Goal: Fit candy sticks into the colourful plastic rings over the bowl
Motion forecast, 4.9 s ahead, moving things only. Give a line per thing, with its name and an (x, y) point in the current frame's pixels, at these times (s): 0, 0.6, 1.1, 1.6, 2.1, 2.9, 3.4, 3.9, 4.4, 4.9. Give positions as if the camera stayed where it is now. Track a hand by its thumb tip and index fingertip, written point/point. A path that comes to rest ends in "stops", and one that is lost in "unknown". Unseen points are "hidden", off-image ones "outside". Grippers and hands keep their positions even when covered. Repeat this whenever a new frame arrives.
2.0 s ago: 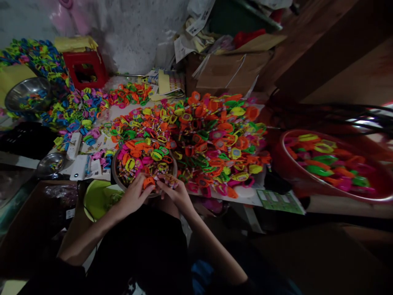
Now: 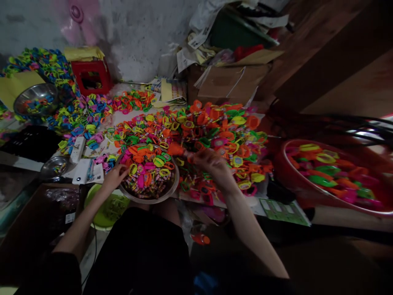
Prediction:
yellow plastic ring: hidden (136, 165) (150, 178) (152, 181) (152, 181) (152, 186) (153, 187) (161, 219) hidden hidden
bunch of candy sticks: (192, 156) (180, 175) (174, 185) (165, 189) (162, 190) (160, 194) (159, 199) hidden hidden hidden
left hand: (129, 171)/(128, 169) (138, 167)/(134, 164) (154, 182)/(152, 178) (155, 185)/(153, 180) (157, 185)/(153, 182) (154, 187)/(155, 183) (154, 187)/(151, 188) (140, 187)/(141, 182) (141, 183)/(142, 177) (146, 184)/(146, 173)
right hand: (194, 160)/(194, 162) (175, 176)/(174, 175) (166, 183)/(162, 178) (172, 192)/(159, 179) (167, 191)/(158, 183) (165, 193)/(157, 190) (163, 195)/(155, 192) (174, 208)/(174, 211) (199, 156)/(203, 155) (172, 182)/(174, 181)

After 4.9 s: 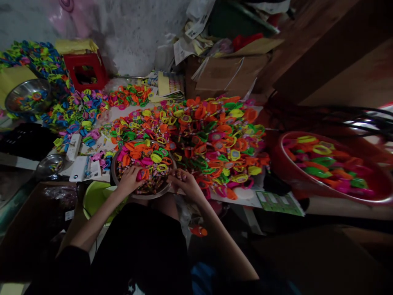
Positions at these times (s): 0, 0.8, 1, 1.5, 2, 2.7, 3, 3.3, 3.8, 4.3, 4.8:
orange plastic ring: hidden (151, 173) (148, 170) (147, 174) (147, 179) (150, 187) (149, 186) (148, 186) (147, 186) (143, 196) (139, 198)
bunch of candy sticks: hidden (165, 172) (159, 174) (162, 174) (161, 184) (162, 189) (160, 190) (159, 190) (167, 189) (167, 200) (157, 199)
left hand: (144, 180)/(143, 169) (147, 180)/(145, 170) (151, 179)/(148, 165) (149, 178)/(147, 176) (153, 185)/(147, 178) (152, 189)/(153, 182) (151, 187)/(152, 185) (151, 186)/(151, 186) (153, 189)/(152, 183) (150, 197)/(147, 196) (146, 198)/(144, 198)
right hand: (169, 178)/(171, 176) (154, 174)/(159, 176) (150, 174)/(152, 173) (154, 177)/(154, 172) (161, 187)/(154, 179) (158, 189)/(155, 185) (161, 190)/(154, 185) (163, 191)/(154, 184) (157, 190)/(156, 186) (157, 198)/(152, 194) (151, 201)/(149, 198)

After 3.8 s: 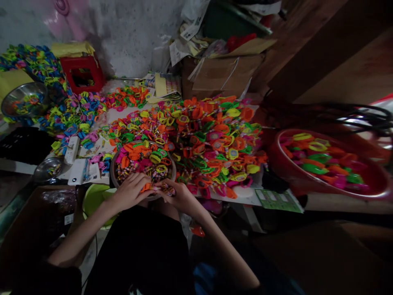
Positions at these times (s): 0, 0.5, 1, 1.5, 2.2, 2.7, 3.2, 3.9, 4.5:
orange plastic ring: (146, 188) (143, 198) (139, 200) (184, 89) hidden hidden hidden hidden hidden
pink plastic ring: hidden (137, 176) (137, 176) (137, 176) (140, 176) (143, 174) (143, 180) (146, 186) hidden
bunch of candy sticks: (166, 190) (167, 202) (157, 200) (161, 190) (166, 179) (162, 178) (158, 181) (159, 188) (157, 201)
left hand: (152, 191)/(152, 185) (150, 199)/(147, 199) (146, 200)/(144, 201) (130, 181)/(131, 181) (141, 182)/(137, 173) (143, 176)/(144, 174) (148, 181)/(144, 178) (149, 187)/(147, 181) (149, 199)/(147, 197)
right hand: (157, 192)/(155, 188) (157, 200)/(151, 196) (151, 203)/(149, 200) (214, 127)/(214, 132) (161, 181)/(161, 182) (153, 181)/(154, 176) (152, 184)/(151, 178) (154, 191)/(153, 189) (152, 202)/(155, 203)

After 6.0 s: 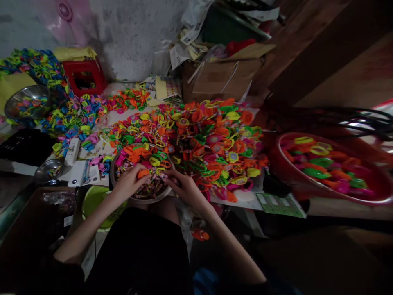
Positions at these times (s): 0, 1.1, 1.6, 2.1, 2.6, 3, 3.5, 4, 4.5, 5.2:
orange plastic ring: (143, 174) hidden hidden (161, 202) hidden hidden hidden hidden hidden hidden
pink plastic ring: hidden hidden hidden hidden hidden (114, 164) (137, 182) (143, 190) hidden hidden
bunch of candy sticks: (165, 176) (160, 192) (160, 200) hidden hidden hidden (151, 182) (152, 187) hidden hidden
left hand: (149, 175)/(145, 172) (151, 189)/(153, 184) (151, 197)/(149, 198) (129, 179)/(130, 174) (114, 161)/(122, 162) (110, 165)/(113, 165) (141, 186)/(140, 183) (146, 190)/(146, 182) (144, 207)/(148, 205) (122, 206)/(130, 198)
right hand: (164, 180)/(161, 175) (159, 195)/(152, 187) (158, 203)/(156, 201) (174, 197)/(171, 200) (193, 162)/(192, 159) (179, 169)/(176, 166) (149, 187)/(145, 178) (151, 193)/(148, 188) (150, 208)/(150, 208) (172, 175)/(169, 167)

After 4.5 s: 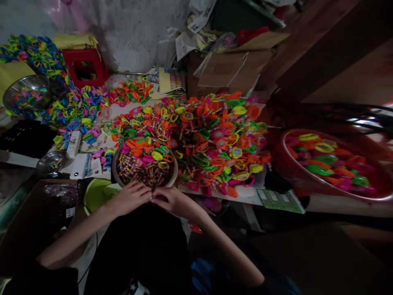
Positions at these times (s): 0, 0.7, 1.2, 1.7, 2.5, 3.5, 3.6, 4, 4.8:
left hand: (146, 199)/(150, 197) (124, 198)/(132, 191) (133, 199)/(137, 194) (133, 200)/(138, 194) (134, 199)/(139, 194) (134, 199)/(139, 193) (134, 199)/(139, 193) (134, 199)/(139, 194) (135, 196)/(135, 188)
right hand: (152, 200)/(152, 201) (174, 169)/(171, 161) (153, 177)/(147, 174) (152, 178)/(147, 176) (150, 180)/(147, 173) (150, 174)/(147, 168) (154, 176)/(149, 167) (152, 173)/(149, 172) (148, 177)/(148, 172)

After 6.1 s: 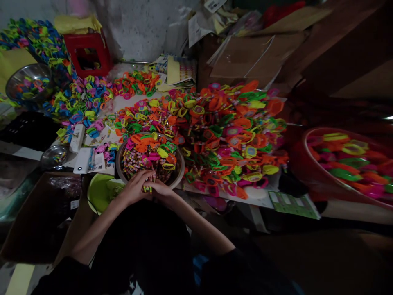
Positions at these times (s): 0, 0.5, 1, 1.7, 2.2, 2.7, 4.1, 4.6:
pink plastic ring: hidden hidden hidden hidden hidden (144, 159) (155, 173) (155, 174)
bunch of candy sticks: (147, 188) (152, 193) (162, 173) hidden hidden (167, 165) (170, 181) (168, 181)
left hand: (149, 191)/(154, 173) (152, 193)/(158, 178) (143, 186)/(144, 173) (136, 187)/(140, 181) (140, 186)/(144, 182) (146, 166)/(145, 155) (160, 175)/(159, 167) (160, 177)/(158, 171)
right hand: (142, 186)/(142, 183) (143, 190)/(145, 188) (159, 176)/(159, 172) (165, 166)/(163, 165) (164, 169)/(163, 164) (162, 170)/(163, 160) (176, 180)/(166, 168) (173, 180)/(165, 167)

